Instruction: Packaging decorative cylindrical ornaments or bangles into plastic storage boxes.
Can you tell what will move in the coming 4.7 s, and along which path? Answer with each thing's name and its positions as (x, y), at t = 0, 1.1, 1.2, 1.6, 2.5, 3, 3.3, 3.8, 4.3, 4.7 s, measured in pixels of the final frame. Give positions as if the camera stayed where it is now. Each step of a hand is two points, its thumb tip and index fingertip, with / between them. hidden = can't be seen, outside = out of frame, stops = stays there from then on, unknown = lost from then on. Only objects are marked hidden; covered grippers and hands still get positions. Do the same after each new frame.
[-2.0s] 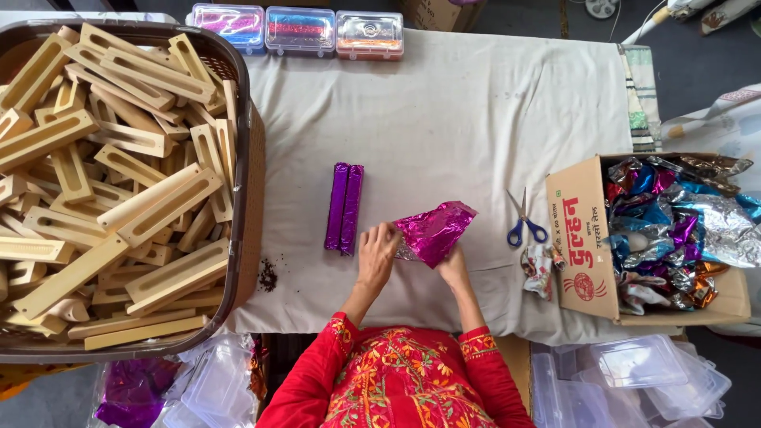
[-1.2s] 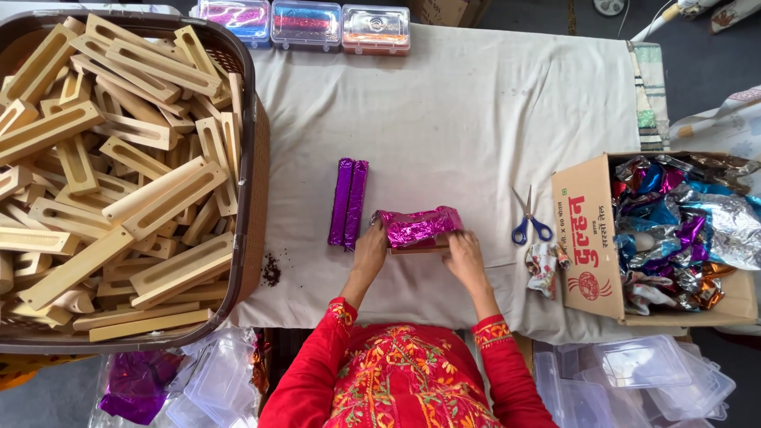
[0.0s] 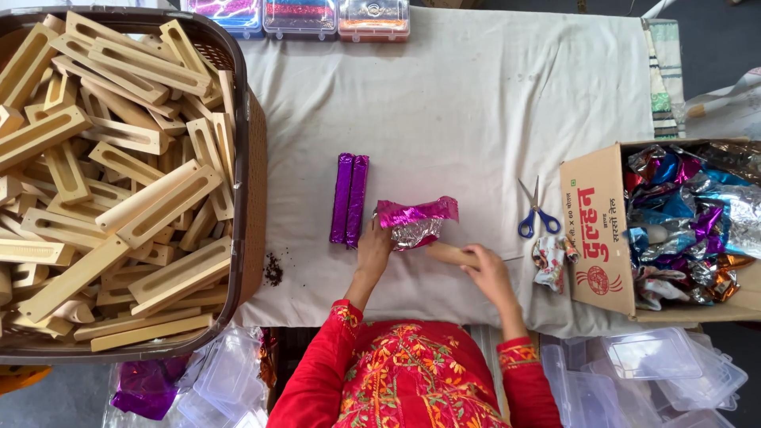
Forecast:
pink metallic foil wrapper: (415, 221) (437, 234) (438, 229) (431, 218) (440, 216) (438, 219) (437, 219) (435, 229) (427, 214) (427, 213)
wooden cylindrical piece: (453, 254) hidden hidden (422, 238) (432, 236) hidden hidden hidden hidden hidden
left hand: (393, 242)/(389, 225) (402, 239)/(385, 218) (403, 242)/(387, 215) (404, 244)/(389, 210) (416, 252)/(418, 236) (417, 238)/(412, 228) (423, 240)/(423, 228) (417, 244)/(419, 230) stops
right hand: (461, 267)/(467, 248) (438, 244)/(438, 228) (434, 244)/(437, 224) (430, 247)/(434, 230) (438, 241)/(435, 226) (439, 236)/(439, 229) (439, 232)/(440, 228) (440, 233)/(442, 225) (433, 250)/(433, 232) (432, 247)/(435, 230)

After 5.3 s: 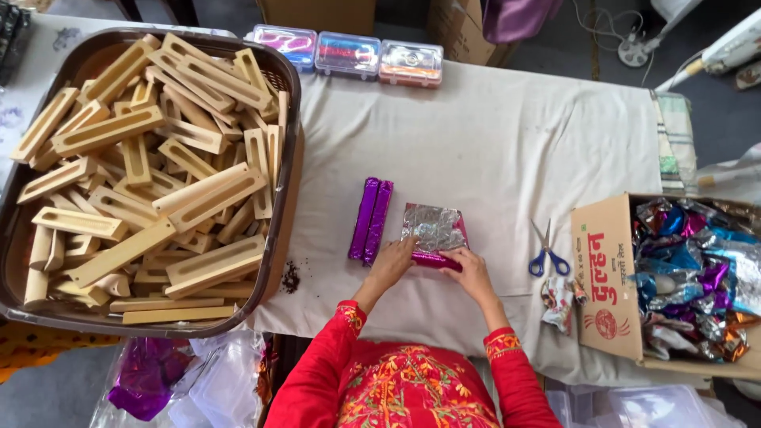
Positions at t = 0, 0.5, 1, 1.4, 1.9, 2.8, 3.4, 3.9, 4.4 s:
pink metallic foil wrapper: (434, 238) (429, 238) (432, 245) (431, 245) (432, 249) (430, 254) (428, 259) (426, 255) (423, 229)
left hand: (416, 265)/(417, 243) (410, 265)/(412, 247) (409, 268)/(408, 243) (409, 265)/(404, 248) (409, 261)/(401, 248) (407, 254)/(400, 245) (407, 253)/(415, 244) (414, 260)/(415, 246) (406, 251)/(399, 238)
right hand: (440, 270)/(442, 251) (443, 267)/(447, 245) (447, 264)/(459, 251) (448, 266)/(457, 248) (452, 264)/(460, 252) (453, 255)/(467, 233) (449, 263)/(452, 253) (440, 263)/(441, 249) (454, 256)/(466, 243)

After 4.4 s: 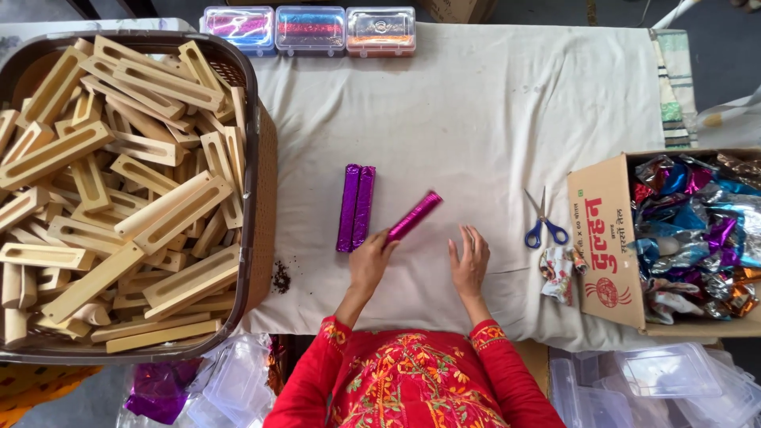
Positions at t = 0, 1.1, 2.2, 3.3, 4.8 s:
pink metallic foil wrapper: (413, 218) (351, 208) (349, 215) stops
floral cloth: (556, 272) (556, 272) (556, 272) (530, 250) (407, 266)
left hand: (397, 243)/(389, 230) (349, 227)/(339, 223) (348, 238)/(321, 227) (428, 306)/(423, 266) (402, 262)/(377, 229)
right hand: (448, 242)/(460, 226) (451, 249)/(456, 236) (445, 249)/(451, 236) (519, 257)/(524, 247) (419, 270)/(427, 246)

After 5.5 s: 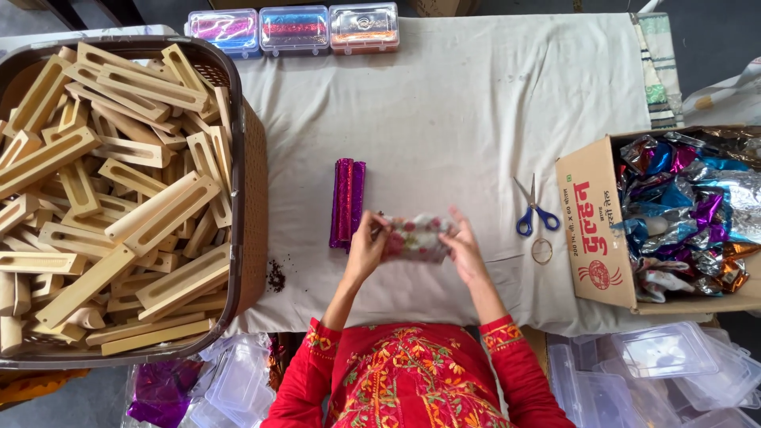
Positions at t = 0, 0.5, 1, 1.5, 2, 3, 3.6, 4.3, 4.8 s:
floral cloth: (416, 238) (425, 231) (422, 244) (419, 237) (420, 238) (421, 241) (422, 257) (401, 251) (423, 255)
left hand: (385, 230)/(378, 222) (393, 236)/(400, 220) (402, 244)/(404, 234) (403, 248)/(396, 227) (414, 242)/(408, 232) (396, 240)/(397, 230) (389, 249)/(384, 221) (385, 252)/(385, 239) (406, 257)/(399, 229)
right hand: (442, 236)/(453, 207) (455, 232)/(468, 188) (433, 245)/(448, 199) (430, 250)/(444, 201) (424, 253)/(439, 205) (440, 250)/(465, 196) (450, 237)/(447, 233) (416, 252)/(407, 230) (427, 254)/(428, 237)

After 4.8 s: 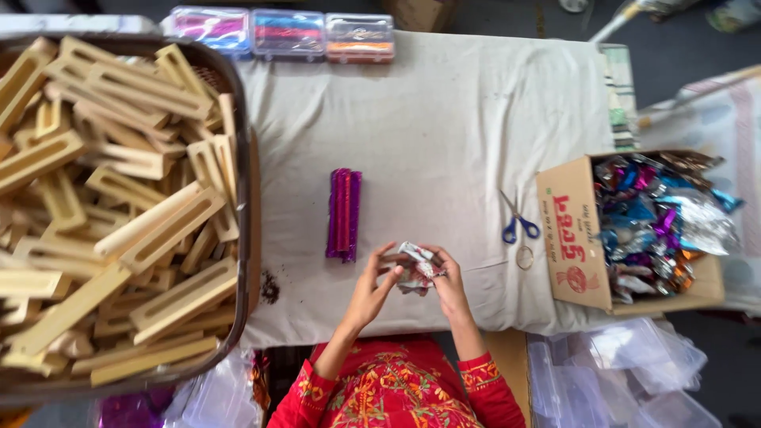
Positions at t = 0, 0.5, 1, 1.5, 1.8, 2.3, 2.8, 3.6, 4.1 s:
floral cloth: (416, 267) (415, 296) (430, 293) (446, 290) (402, 284) (346, 297) (403, 285) (489, 256) (440, 270)
clear hinged plastic box: (583, 396) (583, 396) outside (583, 424) (566, 369) (415, 243) (411, 253) (431, 255) (445, 265)
left hand: (402, 272)/(393, 242) (414, 281)/(418, 276) (433, 281)/(439, 274) (446, 278)/(451, 271) (397, 274)/(402, 266) (335, 291)/(336, 283) (401, 283)/(384, 264) (420, 261)/(414, 249) (409, 269)/(420, 260)
right hand: (419, 266)/(419, 249) (425, 290)/(430, 277) (578, 399)/(612, 403) (576, 417)/(608, 412) (563, 375)/(591, 353) (406, 269)/(397, 248) (409, 280)/(404, 265) (500, 250)/(503, 242) (439, 266)/(434, 257)

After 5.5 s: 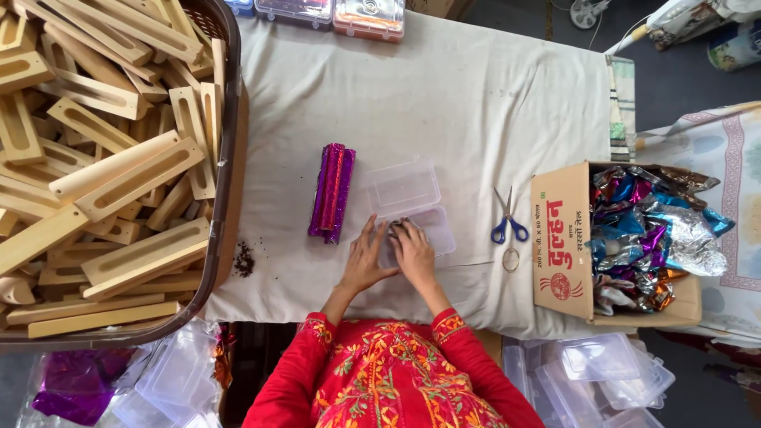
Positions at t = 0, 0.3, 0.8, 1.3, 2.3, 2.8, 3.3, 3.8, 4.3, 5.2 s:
floral cloth: (401, 228) (429, 219) (421, 239) (408, 225) (392, 242) (416, 218) (427, 240) (401, 218) (390, 218) (421, 218)
left hand: (402, 271)/(383, 219) (393, 265)/(376, 214) (395, 262)/(380, 208) (391, 263)/(386, 205) stops
right hand: (398, 238)/(397, 224) (424, 228)/(420, 215) (421, 245)/(411, 240) (411, 236)/(404, 228) (401, 246)/(395, 242) (409, 222)/(413, 219) (427, 240)/(426, 240) (411, 228)/(401, 215) (388, 224)/(385, 217) (425, 224)/(417, 217)

